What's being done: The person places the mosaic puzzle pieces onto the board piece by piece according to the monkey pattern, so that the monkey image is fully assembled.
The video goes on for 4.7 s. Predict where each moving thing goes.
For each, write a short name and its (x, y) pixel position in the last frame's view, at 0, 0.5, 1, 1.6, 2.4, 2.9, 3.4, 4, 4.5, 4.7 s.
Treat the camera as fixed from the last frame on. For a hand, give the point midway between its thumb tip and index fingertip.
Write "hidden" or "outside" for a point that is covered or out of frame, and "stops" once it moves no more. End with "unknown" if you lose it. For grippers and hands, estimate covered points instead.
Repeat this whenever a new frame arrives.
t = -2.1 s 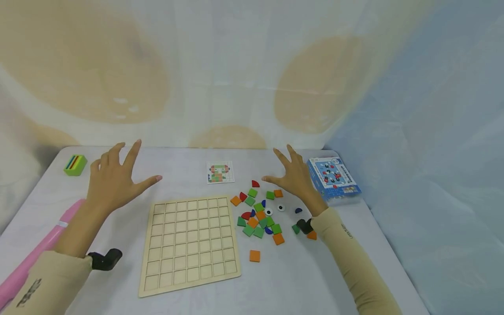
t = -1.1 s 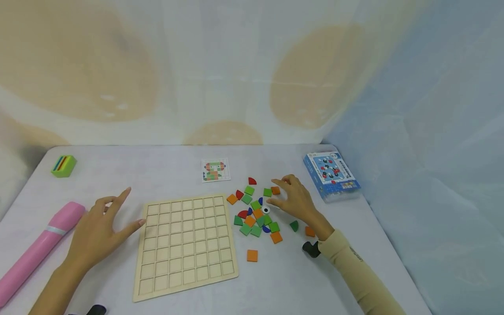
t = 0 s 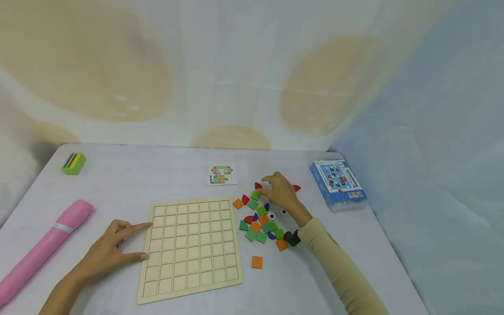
red quarter-circle tile: (258, 186) (258, 184) (259, 185) (249, 184) (182, 210) (169, 219) stops
right hand: (260, 187) (259, 188) (262, 190) (251, 188) (185, 212) (172, 218) (172, 220) (173, 221) (212, 199) (241, 192)

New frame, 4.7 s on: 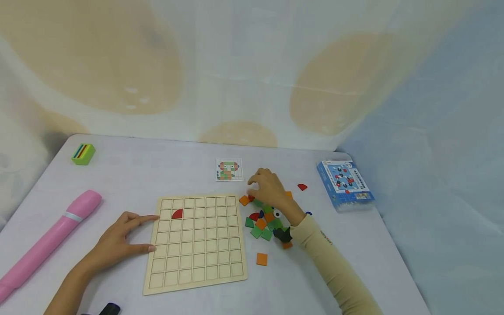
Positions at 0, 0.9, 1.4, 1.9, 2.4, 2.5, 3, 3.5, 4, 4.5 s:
light green square tile: (260, 193) (255, 189) (203, 204) (189, 211) stops
right hand: (248, 190) (256, 193) (207, 206) (193, 212) (191, 216) (191, 216) (233, 205) (271, 208) stops

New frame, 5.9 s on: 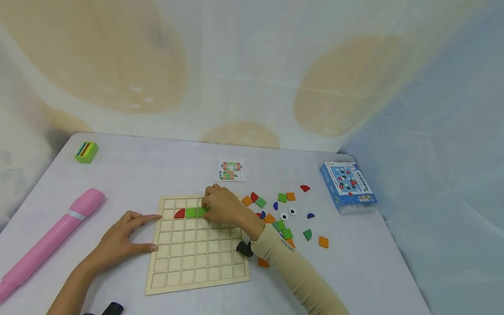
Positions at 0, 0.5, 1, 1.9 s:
right hand: (205, 213) (206, 215) (253, 201) (281, 198)

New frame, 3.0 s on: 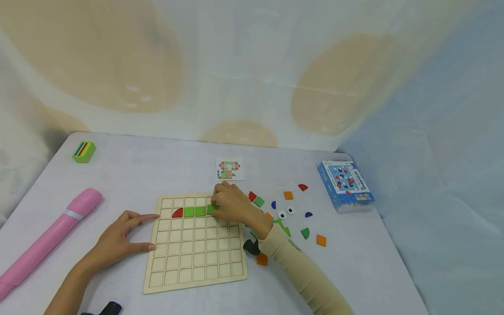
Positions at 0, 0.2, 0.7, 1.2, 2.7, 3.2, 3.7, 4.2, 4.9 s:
red quarter-circle tile: (252, 196) (252, 196) (252, 196) (252, 196) (230, 202) (222, 208) stops
right hand: (213, 211) (212, 212) (219, 206) (252, 193) (234, 206) (225, 213) (225, 208) (226, 208) (272, 192)

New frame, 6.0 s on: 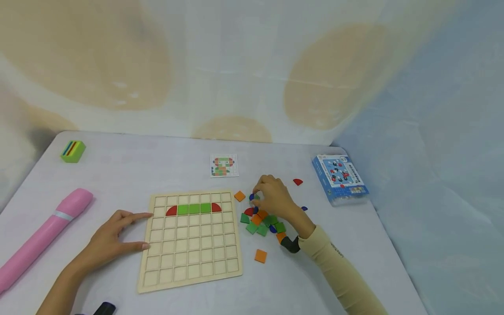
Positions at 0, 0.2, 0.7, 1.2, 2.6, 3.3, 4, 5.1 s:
blue semicircle tile: (252, 197) (226, 202) (177, 219) (160, 222) stops
orange square tile: (239, 196) (239, 196) (239, 196) (239, 196) (239, 196) (239, 196) (242, 198) (172, 222)
right hand: (253, 200) (228, 204) (179, 220) (163, 223) (162, 220) (239, 196) (245, 200) (178, 222)

